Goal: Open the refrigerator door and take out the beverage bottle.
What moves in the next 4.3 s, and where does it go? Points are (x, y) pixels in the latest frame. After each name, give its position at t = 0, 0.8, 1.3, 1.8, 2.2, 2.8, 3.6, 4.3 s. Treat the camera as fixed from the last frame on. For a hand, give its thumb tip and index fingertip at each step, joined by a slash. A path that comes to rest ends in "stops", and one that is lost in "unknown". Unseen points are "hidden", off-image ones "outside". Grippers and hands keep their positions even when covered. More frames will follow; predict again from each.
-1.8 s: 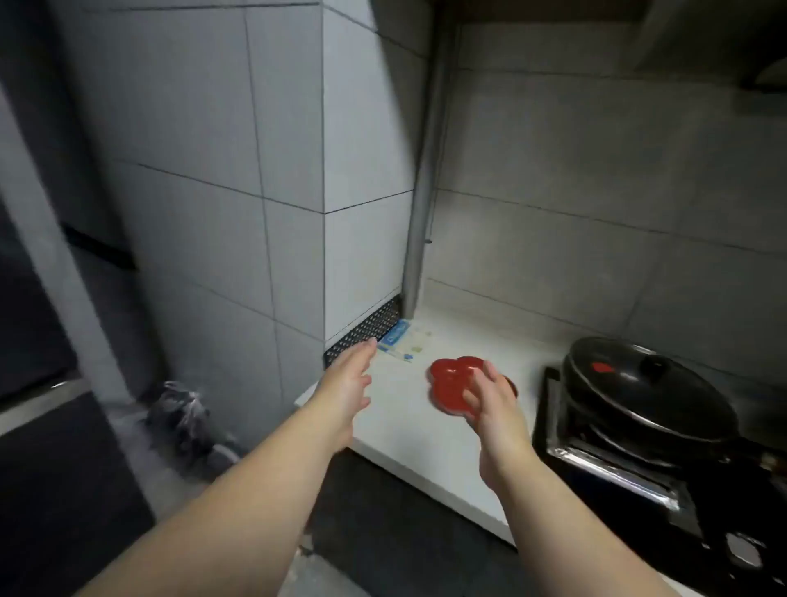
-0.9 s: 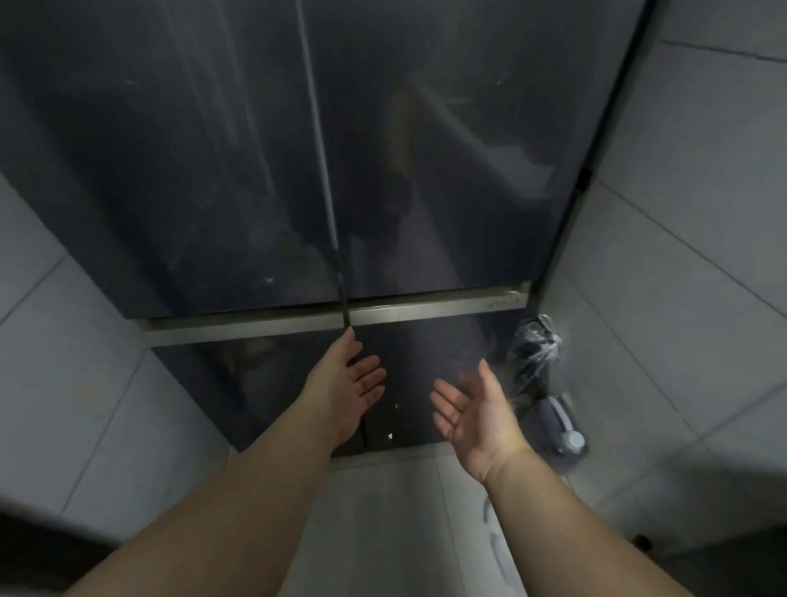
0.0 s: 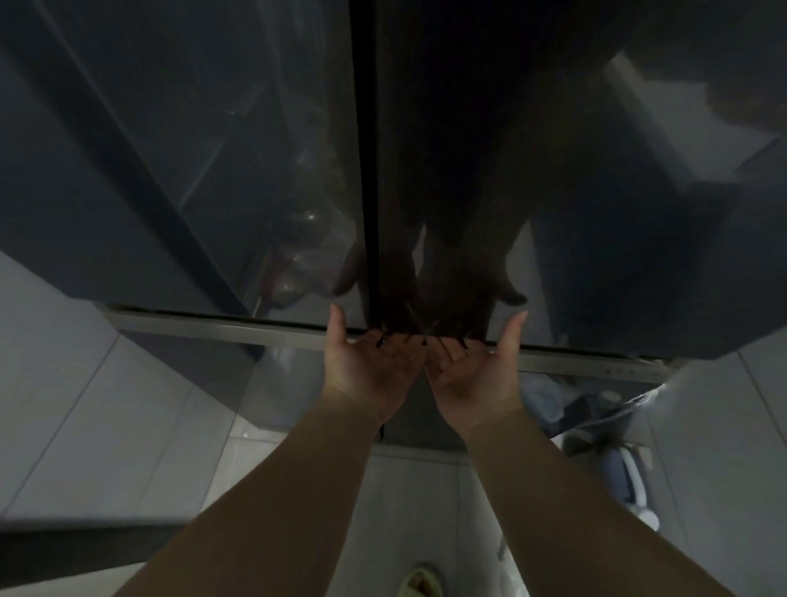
dark right-hinged refrigerator door: (572, 166) (705, 192) hidden hidden hidden hidden hidden hidden
dark left-hinged refrigerator door: (197, 160) (197, 160) (197, 160) (197, 160) (197, 160) (197, 160) (197, 160) outside
left hand: (343, 299)/(395, 320) (313, 288)/(360, 286) (334, 369)/(432, 359) unknown
right hand: (516, 307)/(448, 308) (540, 428)/(521, 411) (424, 395)/(510, 215) unknown

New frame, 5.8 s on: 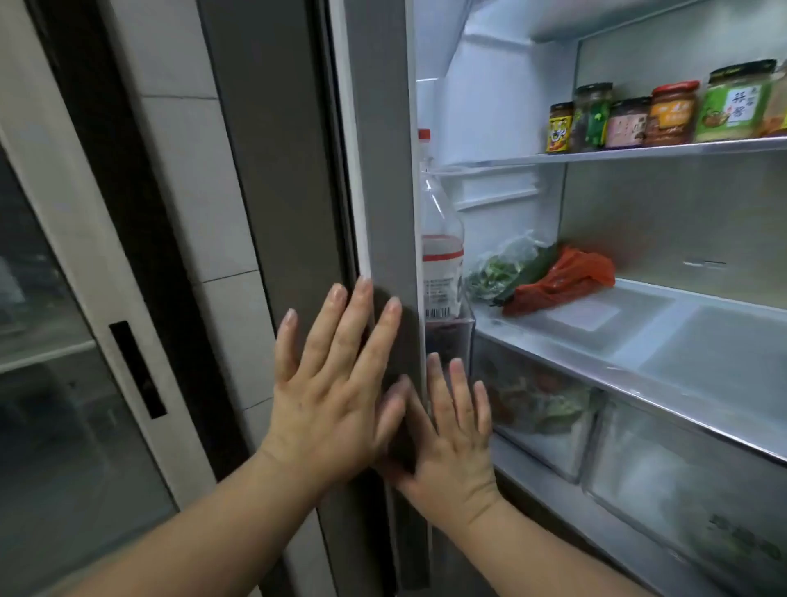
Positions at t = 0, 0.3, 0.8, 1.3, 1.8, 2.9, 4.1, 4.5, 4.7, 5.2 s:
dark left-hinged refrigerator door: (332, 246) (274, 224) (251, 136) (242, 116) (224, 90) stops
large red-capped beverage bottle: (438, 252) (438, 252) (438, 252) (438, 252) (438, 252) (240, 221) (214, 195) (183, 174) (187, 182) (338, 207)
left hand: (396, 367)/(386, 293) (344, 316)/(272, 244) (340, 293)/(279, 226) (304, 325)/(251, 255) (292, 325)/(238, 251) (296, 320)/(236, 249) (294, 292)/(226, 254) (293, 304)/(204, 240) (284, 261)/(153, 190) (379, 293)/(215, 158)
right hand: (371, 442)/(407, 362) (321, 459)/(325, 378) (314, 211)/(368, 136) (281, 153)/(306, 125) (218, 200)/(257, 121) (202, 174)/(194, 128) (176, 143)/(156, 96) (154, 141)/(105, 64) (127, 96)/outside (225, 53)/outside

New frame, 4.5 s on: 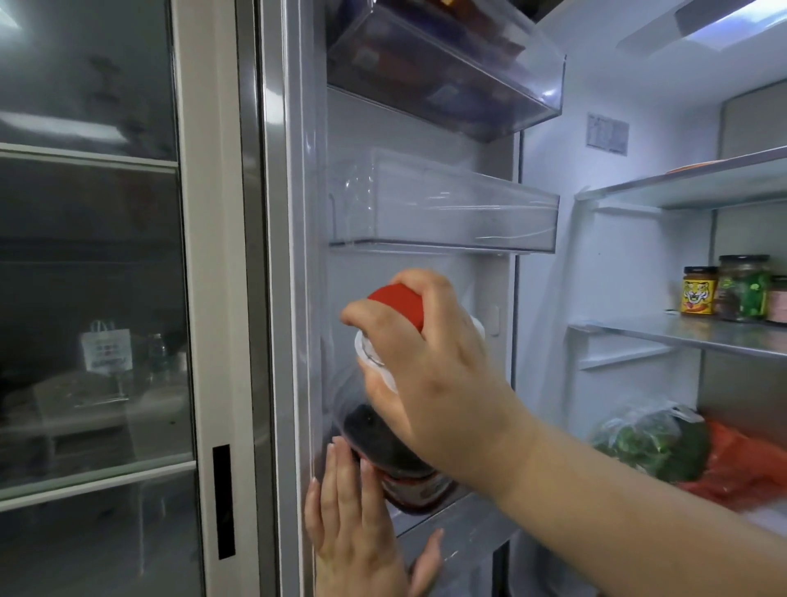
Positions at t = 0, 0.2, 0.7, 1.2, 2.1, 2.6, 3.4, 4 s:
dark left-hinged refrigerator door: (406, 283) (406, 283) (406, 283) (406, 283) (441, 390) (540, 436) (576, 436) (625, 443)
large red-capped beverage bottle: (406, 418) (391, 407) (529, 451) outside hidden outside outside outside
left hand: (447, 522)/(370, 440) (457, 482)/(355, 411) (601, 579)/(467, 435) outside/(697, 563) outside outside outside outside
right hand: (363, 357)/(353, 304) (375, 345)/(370, 282) (521, 352)/(515, 259) outside unknown

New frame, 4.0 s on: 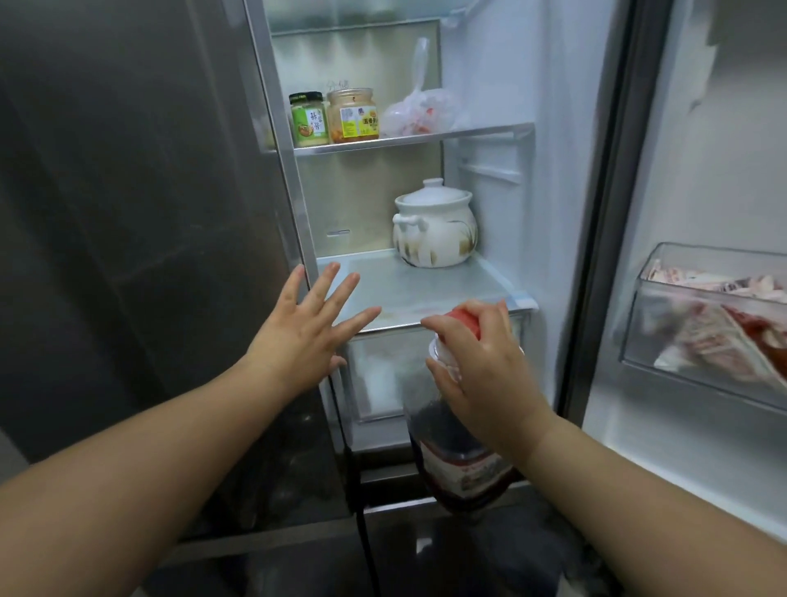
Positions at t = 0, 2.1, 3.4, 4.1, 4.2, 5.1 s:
dark right-hinged refrigerator door: (707, 234) (707, 234) (770, 207) (697, 244) (683, 250) (516, 219)
dark left-hinged refrigerator door: (148, 246) (120, 254) stops
large red-capped beverage bottle: (457, 425) outside outside outside outside outside
left hand: (354, 353)/(380, 297) outside outside outside/(336, 569) outside/(331, 568) (377, 502)/(335, 415)
right hand: (430, 361)/(428, 318) outside outside (554, 528)/(534, 403) (567, 541)/(596, 398) (351, 404)/(357, 308)

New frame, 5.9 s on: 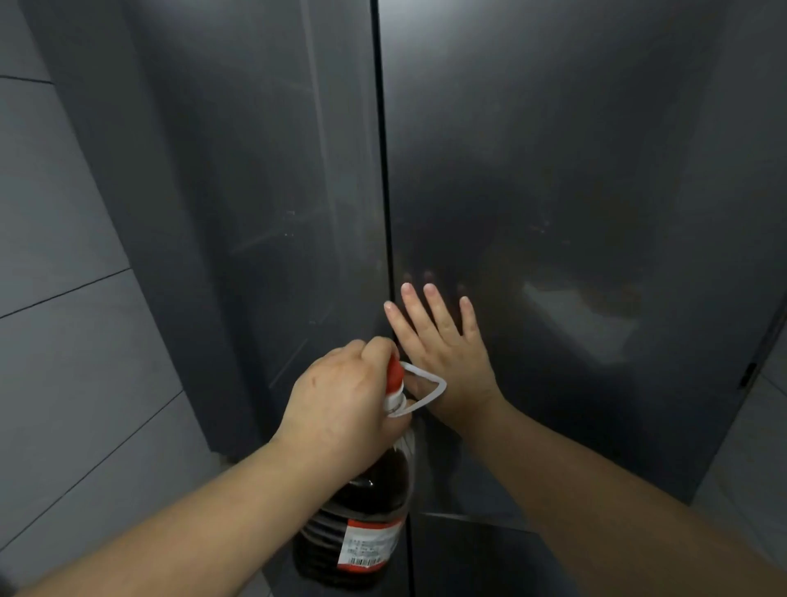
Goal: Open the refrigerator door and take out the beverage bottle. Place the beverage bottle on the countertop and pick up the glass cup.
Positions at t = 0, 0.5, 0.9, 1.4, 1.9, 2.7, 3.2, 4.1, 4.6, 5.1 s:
dark right-hinged refrigerator door: (572, 246) (565, 287) (565, 287) (565, 287) hidden hidden hidden hidden hidden hidden
large red-capped beverage bottle: (360, 486) (417, 490) (467, 531) outside hidden hidden hidden hidden hidden hidden
left hand: (424, 399)/(405, 349) (473, 418)/(460, 370) (547, 479)/(539, 423) unknown
right hand: (392, 352)/(396, 298) (438, 411)/(434, 360) (536, 508)/(535, 420) unknown

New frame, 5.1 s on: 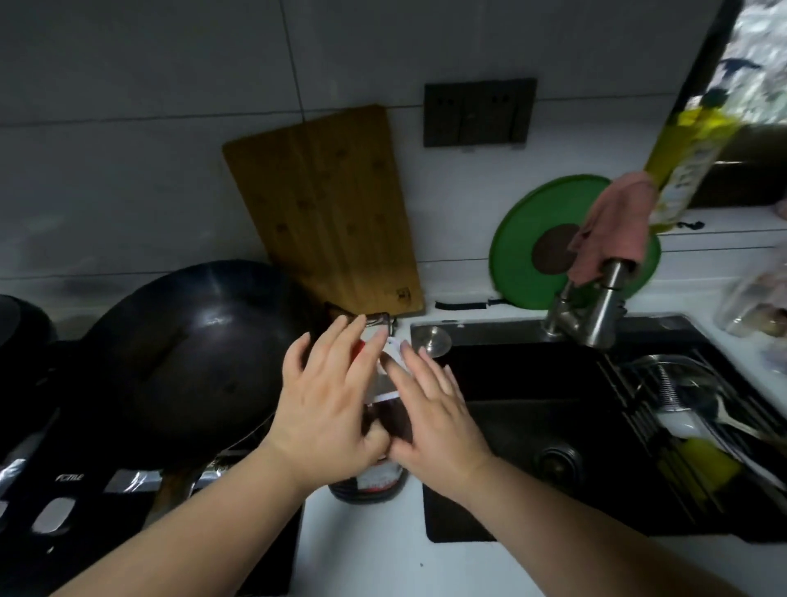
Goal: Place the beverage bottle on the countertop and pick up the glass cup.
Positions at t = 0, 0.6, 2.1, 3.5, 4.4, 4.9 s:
clear glass mug: outside outside outside (364, 536) (361, 558) (361, 558)
left hand: (381, 419)/(375, 332) (729, 408)/(759, 330) outside (295, 576)/(292, 569) (303, 580)/(297, 534) (374, 389)/(312, 338)
right hand: (373, 426)/(384, 348) (706, 401)/(767, 336) outside (321, 588)/(387, 498) (385, 552)/(420, 473) (337, 348)/(359, 327)

